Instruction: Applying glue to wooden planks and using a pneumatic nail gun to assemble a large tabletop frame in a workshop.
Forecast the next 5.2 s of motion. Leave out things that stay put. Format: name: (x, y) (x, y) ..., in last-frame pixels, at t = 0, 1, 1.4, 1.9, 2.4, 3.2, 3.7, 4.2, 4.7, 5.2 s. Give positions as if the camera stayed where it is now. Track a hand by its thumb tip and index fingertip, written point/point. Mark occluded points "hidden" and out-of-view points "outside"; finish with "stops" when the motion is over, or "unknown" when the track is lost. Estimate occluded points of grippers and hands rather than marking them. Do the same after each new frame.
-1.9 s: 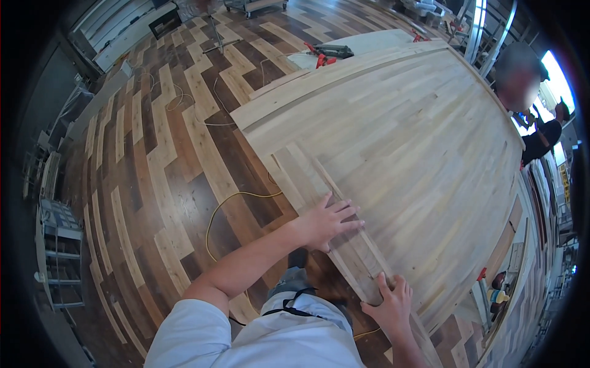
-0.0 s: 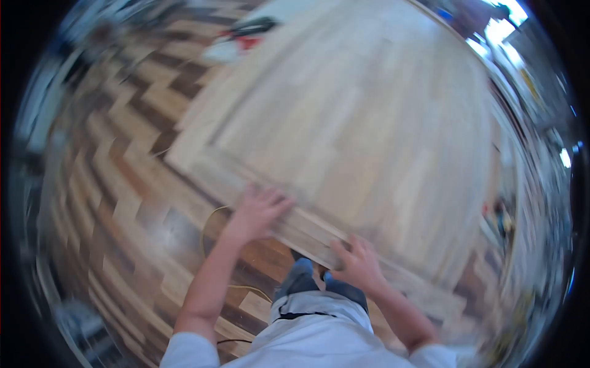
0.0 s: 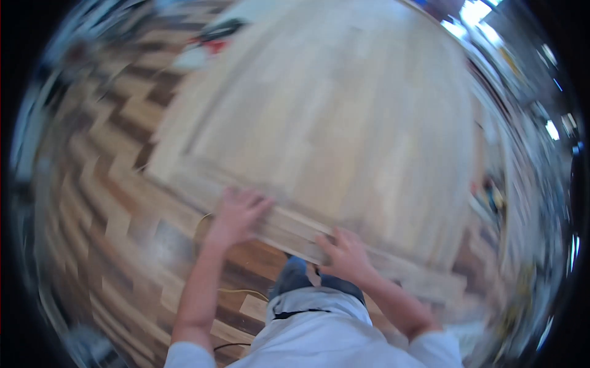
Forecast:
long wooden plank: (306, 234) (345, 248) (347, 247) (348, 249) (317, 229) (263, 215) (243, 217) stops
left hand: (255, 233)/(273, 200) (235, 228)/(254, 191) (233, 227)/(254, 191) (234, 227)/(256, 191) (252, 224)/(268, 192) (186, 195)/(187, 187) (197, 192)/(200, 184) (198, 193)/(202, 187) (196, 194)/(201, 187) (193, 197)/(199, 189)
right hand: (325, 268)/(321, 238) (310, 258)/(307, 227) (311, 257)/(306, 227) (311, 258)/(308, 228) (322, 257)/(316, 229) (219, 211)/(216, 181) (216, 204)/(209, 175) (215, 205)/(208, 177) (214, 206)/(208, 179) (211, 208)/(206, 180)

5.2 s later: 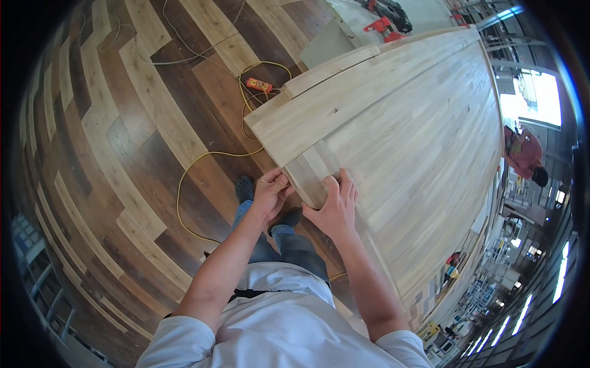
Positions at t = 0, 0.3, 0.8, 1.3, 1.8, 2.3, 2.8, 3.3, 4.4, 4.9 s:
long wooden plank: (355, 237) (352, 238) (339, 239) (342, 234) (343, 232) (353, 237) (359, 237) (362, 237) (361, 236) (352, 235)
left hand: (285, 176)/(291, 167) (282, 178)/(287, 170) (278, 177)/(283, 171) (288, 165)/(277, 156) (290, 166)/(280, 155) (284, 173)/(292, 164) (289, 174)/(295, 167) (292, 175)/(296, 166) (297, 180)/(301, 167) (287, 180)/(289, 170)
right hand: (309, 205)/(327, 178) (309, 208)/(327, 179) (306, 209)/(324, 179) (326, 249)/(350, 217) (339, 257)/(355, 226) (315, 219)/(337, 186) (312, 202)/(332, 170) (313, 202)/(334, 169) (312, 202)/(329, 163) (305, 201)/(322, 166)

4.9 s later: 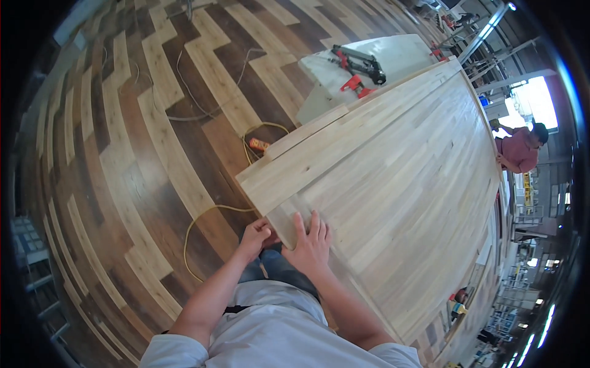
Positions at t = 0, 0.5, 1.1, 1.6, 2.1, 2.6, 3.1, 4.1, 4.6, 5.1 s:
long wooden plank: (338, 278) (333, 283) (348, 292) stops
black pneumatic nail gun: (360, 63) (360, 63) (359, 65) (321, 47) (216, 93) (211, 358) (284, 339) (301, 260) (319, 245) (315, 337)
left hand: (274, 227)/(277, 220) (221, 198)/(222, 194) (351, 66)/(350, 65) (310, 56)/(305, 52) (186, 132)/(196, 104) (179, 314)/(193, 313) (269, 226)/(286, 218) (271, 225)/(283, 220) (271, 226)/(282, 219) (279, 248)/(293, 234)
right hand: (289, 245)/(300, 214) (280, 242)/(301, 215) (280, 252)/(305, 257) (259, 261)/(279, 272) (189, 207)/(235, 210) (204, 362)/(199, 353) (271, 336)/(280, 335) (288, 265)/(292, 264) (311, 245)/(316, 245) (300, 338)/(319, 335)

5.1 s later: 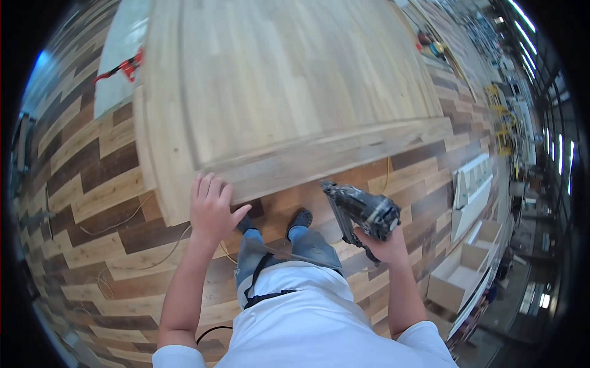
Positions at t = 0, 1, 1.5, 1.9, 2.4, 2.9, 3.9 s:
black pneumatic nail gun: (363, 215) (407, 213) (421, 216) (424, 219) (426, 209) (428, 188) (431, 155)
left hand: (250, 206)/(238, 187) (345, 163)/(351, 150) (343, 161)/(349, 147) (362, 156)/(368, 139) (362, 157)/(370, 140) (368, 157)/(372, 141) (368, 158)/(372, 143)
right hand: (355, 232)/(364, 209) (402, 233)/(413, 215) (417, 227)/(422, 216) (418, 231)/(424, 220) (422, 223)/(426, 210) (424, 200)/(425, 189) (425, 161)/(424, 158)

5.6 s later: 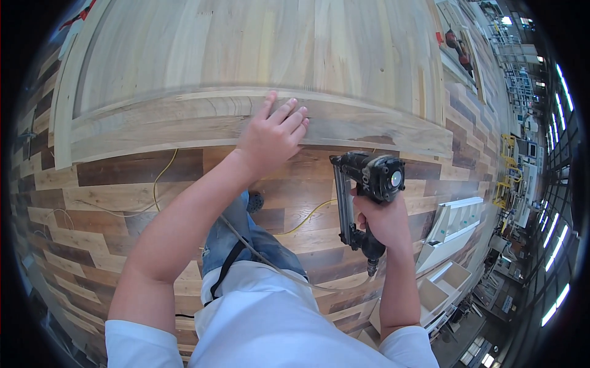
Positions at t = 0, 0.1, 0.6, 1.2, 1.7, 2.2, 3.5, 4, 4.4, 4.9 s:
black pneumatic nail gun: (367, 189) (365, 201) (363, 218) (350, 160) (348, 115) (425, 210) (443, 221) (450, 219) (446, 217) (444, 212)
left hand: (296, 144)/(303, 123) (295, 139)/(300, 121) (293, 144)/(304, 121) (284, 141)/(293, 111) (283, 140)/(293, 115) (329, 154)/(337, 120) (417, 149)/(431, 140) (415, 150)/(433, 140) stops
right hand: (357, 195)/(356, 197) (355, 213)/(355, 204) (354, 231)/(354, 220) (343, 175)/(346, 173) (345, 132)/(348, 128) (416, 224)/(426, 211) (441, 233)/(442, 224) (447, 229)/(449, 219) (445, 228)/(444, 218) (441, 222)/(444, 216)

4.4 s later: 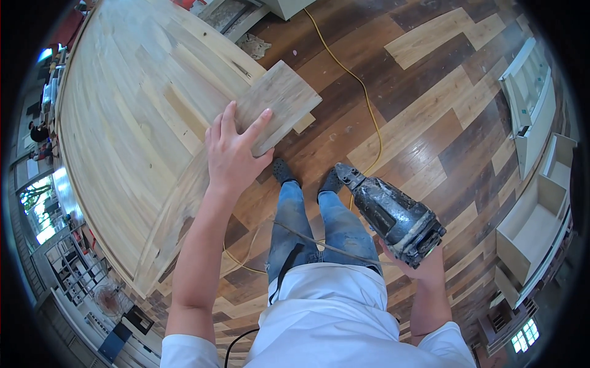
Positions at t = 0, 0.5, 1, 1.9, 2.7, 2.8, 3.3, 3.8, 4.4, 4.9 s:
black pneumatic nail gun: (392, 217) (394, 199) (342, 142) (278, 96) (466, 117) (468, 113) (412, 60) (301, 57) (316, 66) (337, 93)
left hand: (265, 151)/(271, 112) (269, 148)/(266, 109) (274, 150)/(259, 116) (278, 146)/(264, 118) (307, 135)/(320, 127) (293, 129)/(310, 119) (298, 118)/(301, 118) (310, 111)/(305, 110) (314, 111)/(309, 108) (307, 119)/(312, 107)
right hand: (382, 251)/(389, 222) (379, 236)/(403, 204) (341, 167)/(336, 157) (276, 111)/(287, 111) (466, 139)/(457, 108) (469, 134)/(461, 104) (424, 87)/(408, 72) (309, 74)/(314, 74) (324, 80)/(326, 78) (347, 111)/(344, 101)

